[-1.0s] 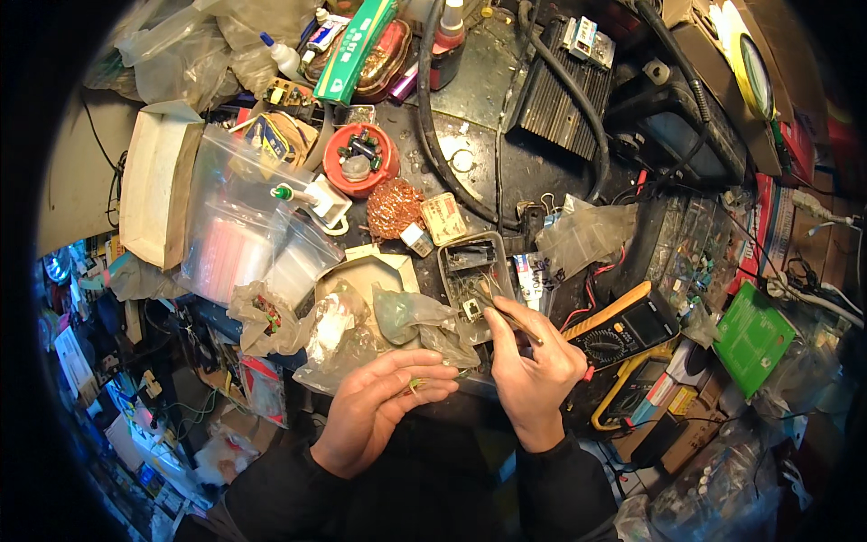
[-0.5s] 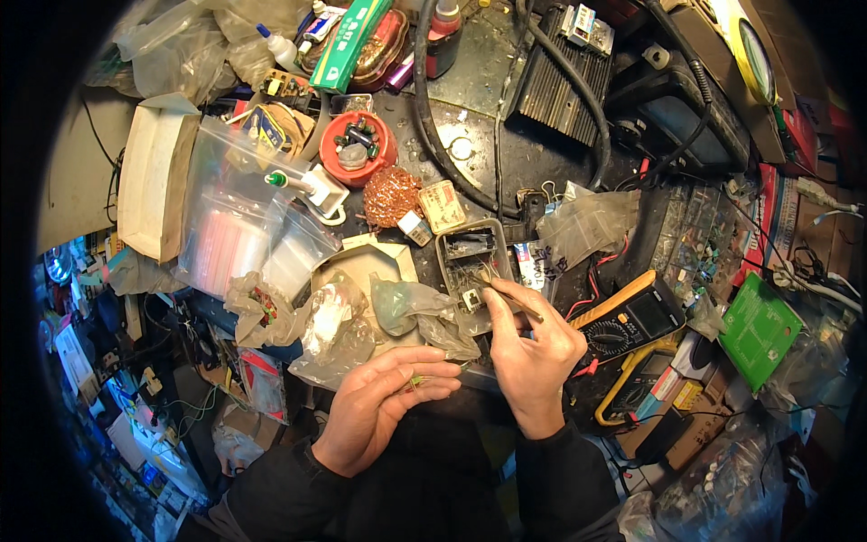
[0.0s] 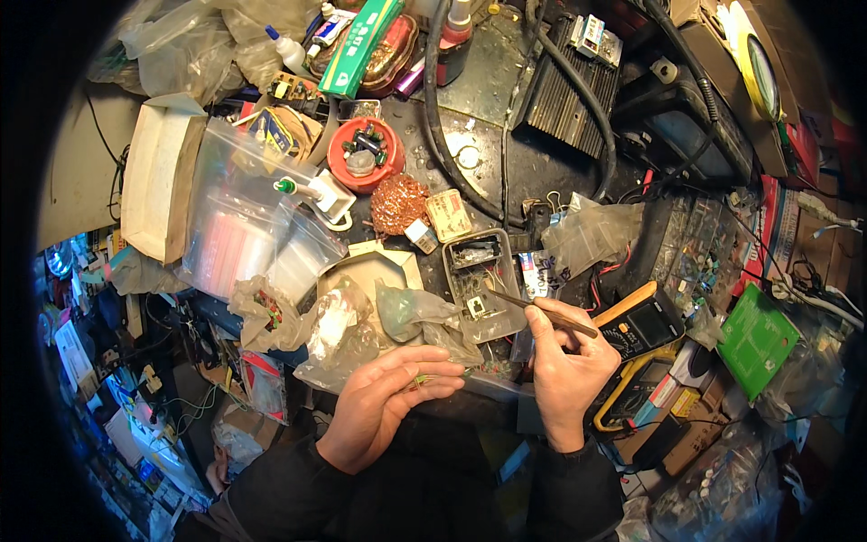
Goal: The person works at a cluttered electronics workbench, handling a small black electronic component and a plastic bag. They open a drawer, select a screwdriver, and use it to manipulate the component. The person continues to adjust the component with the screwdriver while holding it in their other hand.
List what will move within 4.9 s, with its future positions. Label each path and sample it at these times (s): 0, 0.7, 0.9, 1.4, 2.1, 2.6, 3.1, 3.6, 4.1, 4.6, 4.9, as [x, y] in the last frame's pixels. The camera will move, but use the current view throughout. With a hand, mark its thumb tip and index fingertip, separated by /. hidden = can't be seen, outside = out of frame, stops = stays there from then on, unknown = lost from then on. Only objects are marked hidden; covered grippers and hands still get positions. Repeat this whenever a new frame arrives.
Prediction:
metal tweezers: [545, 313] [522, 302] [522, 301] [538, 400] [526, 305] [539, 335] [523, 314] [523, 302] stops
small green components with wire leads: [421, 381] [417, 374] [418, 374] [426, 363] [421, 362] stops
left hand: [413, 365]/[443, 353] [413, 359]/[442, 350] [412, 359]/[442, 349] [411, 330]/[457, 338] [412, 337]/[447, 343] stops
right hand: [531, 312]/[539, 301] [510, 293]/[513, 284] [509, 291]/[512, 282] [510, 393]/[524, 376] [509, 294]/[515, 282] [521, 325]/[527, 315] [517, 307]/[522, 295] [518, 298]/[523, 284] stops

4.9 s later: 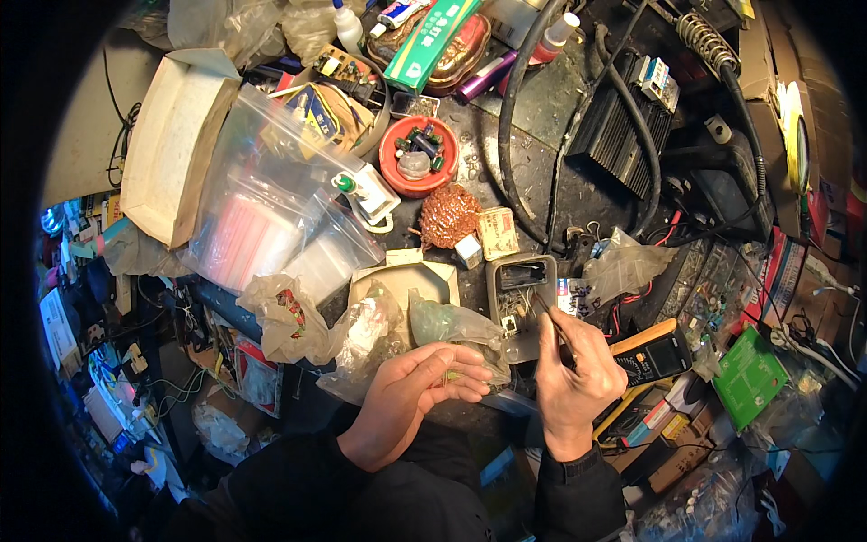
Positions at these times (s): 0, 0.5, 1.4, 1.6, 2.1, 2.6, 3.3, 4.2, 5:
metal tweezers: [559, 329] [587, 367] [547, 353] [552, 358] [562, 364] [541, 330] [551, 341] [602, 356] [559, 340]
small black rectangular plastic housing: [522, 275] [522, 275] [522, 275] [522, 275] [522, 275] [522, 275] [522, 275] [510, 279] [467, 366]
left hand: [446, 349]/[478, 357] [458, 352]/[487, 361] [457, 355]/[485, 365] [457, 355]/[486, 365] [456, 357]/[483, 365] [448, 357]/[474, 366] [466, 348]/[473, 353] [492, 305]/[490, 290] [439, 396]/[450, 375]
right hand: [550, 320]/[559, 309] [574, 365]/[587, 356] [543, 354]/[553, 345] [545, 353]/[555, 346] [552, 359]/[564, 349] [522, 315]/[536, 304] [533, 332]/[546, 320] [578, 343]/[596, 329] [543, 337]/[550, 321]

